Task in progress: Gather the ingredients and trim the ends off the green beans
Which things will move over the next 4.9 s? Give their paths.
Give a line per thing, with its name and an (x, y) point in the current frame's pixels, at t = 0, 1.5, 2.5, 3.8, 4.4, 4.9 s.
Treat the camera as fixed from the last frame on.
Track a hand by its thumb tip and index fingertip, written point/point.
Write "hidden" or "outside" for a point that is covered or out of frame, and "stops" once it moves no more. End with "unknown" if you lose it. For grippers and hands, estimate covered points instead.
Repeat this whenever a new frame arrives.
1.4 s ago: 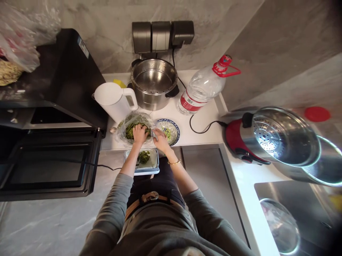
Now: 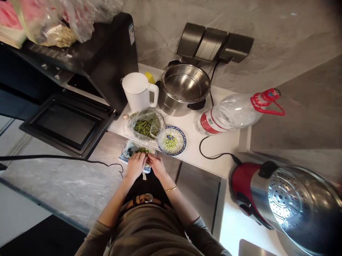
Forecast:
handful of green bean pods: (145, 154) (143, 155) (143, 155) (151, 159) hidden hidden
left hand: (146, 157)/(145, 158) (142, 150)/(140, 164) (143, 152)/(141, 164) (133, 157)/(135, 156) (134, 168)/(134, 167) (134, 167)/(135, 166)
right hand: (148, 154)/(147, 154) (144, 157)/(144, 154) (143, 157)/(141, 155) (152, 157)/(151, 155) (150, 166)/(151, 167) unknown

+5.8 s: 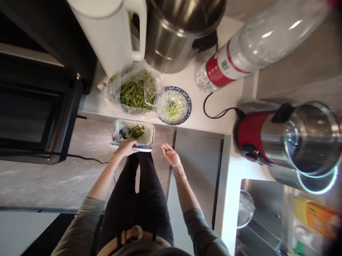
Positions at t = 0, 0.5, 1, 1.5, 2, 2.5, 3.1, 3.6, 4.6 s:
handful of green bean pods: (166, 151) (175, 114) (152, 117) (137, 124) (143, 133) (133, 133) (145, 136) (143, 135) (147, 137)
left hand: (137, 150)/(138, 147) (176, 121)/(179, 118) (156, 115)/(156, 112) (136, 126)/(137, 122) (143, 134)/(144, 133) (137, 129)/(138, 133) (144, 138)/(148, 137) (140, 135)/(142, 139) (147, 138)/(147, 140)
right hand: (166, 151)/(165, 144) (181, 121)/(176, 109) (178, 103)/(172, 97) (141, 123)/(139, 127) (146, 130)/(147, 133) (153, 136)/(149, 137) (148, 133)/(146, 136) stops

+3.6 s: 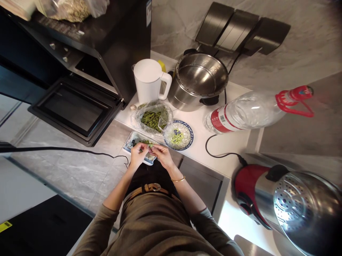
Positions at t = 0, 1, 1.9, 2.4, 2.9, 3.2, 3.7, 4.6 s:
handful of green bean pods: hidden hidden hidden hidden hidden (148, 121) (155, 131) (152, 134)
left hand: (147, 146)/(148, 149) (151, 150)/(151, 152) (148, 146)/(151, 146) (145, 140)/(150, 137) (154, 125)/(157, 123) (151, 125)/(152, 124) (154, 134)/(154, 132) (150, 131)/(153, 135)
right hand: (152, 149)/(151, 146) (152, 148)/(151, 148) (153, 149)/(153, 146) (177, 139)/(176, 137) (175, 134)/(173, 131) (164, 133)/(162, 132) (161, 130)/(157, 131) unknown

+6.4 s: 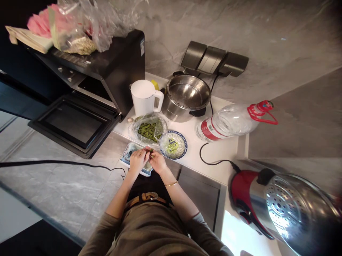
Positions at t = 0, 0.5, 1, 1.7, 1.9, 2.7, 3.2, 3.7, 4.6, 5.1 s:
handful of green bean pods: (149, 151) (150, 151) (137, 149) (147, 154) (148, 153) (148, 156) (147, 155) (145, 155) (149, 157) (147, 157)
left hand: (148, 152)/(146, 155) (147, 153)/(149, 154) (139, 149)/(140, 153) (146, 157)/(149, 155) (146, 157)/(149, 153) (147, 160)/(151, 155) (145, 160)/(149, 155) (144, 155)/(144, 155) (149, 159)/(147, 166) (149, 158)/(144, 167)
right hand: (150, 154)/(148, 148) (150, 150)/(151, 155) (148, 155)/(146, 157) (148, 155)/(147, 154) (148, 154)/(148, 156) (148, 160)/(147, 156) (146, 159)/(146, 154) (147, 156)/(146, 156) (149, 153)/(151, 161) (148, 153)/(152, 161)

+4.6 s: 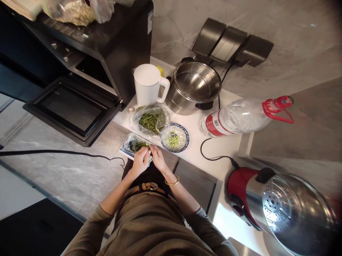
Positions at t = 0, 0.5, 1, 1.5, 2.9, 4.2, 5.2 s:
handful of green bean pods: (150, 149) (148, 149) (140, 148) hidden hidden hidden hidden
handful of green bean pods: hidden hidden hidden (143, 127) (156, 145) (154, 146) (151, 147)
left hand: (150, 151)/(147, 158) (150, 150)/(144, 158) (144, 149)/(139, 155) (148, 129)/(148, 129) (155, 145)/(151, 155) (156, 148)/(150, 155) (153, 145)/(147, 153)
right hand: (151, 145)/(151, 153) (149, 145)/(153, 153) (159, 143)/(156, 143) (171, 138)/(170, 138) (159, 143)/(156, 152) (154, 141)/(153, 152) (154, 143)/(154, 154)

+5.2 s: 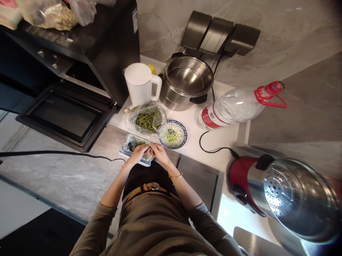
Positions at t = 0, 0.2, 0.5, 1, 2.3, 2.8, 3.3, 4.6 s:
left hand: (150, 144)/(145, 153) (152, 147)/(150, 153) (155, 153)/(152, 160) (147, 151)/(148, 156) (146, 150)/(148, 147) (147, 150)/(148, 151) (143, 145)/(143, 146) (145, 127)/(144, 124)
right hand: (152, 142)/(153, 153) (151, 142)/(155, 153) (150, 145)/(159, 157) (148, 148)/(150, 155) (147, 146)/(147, 151) (148, 149)/(147, 156) (146, 150)/(145, 150) (156, 136)/(153, 141)

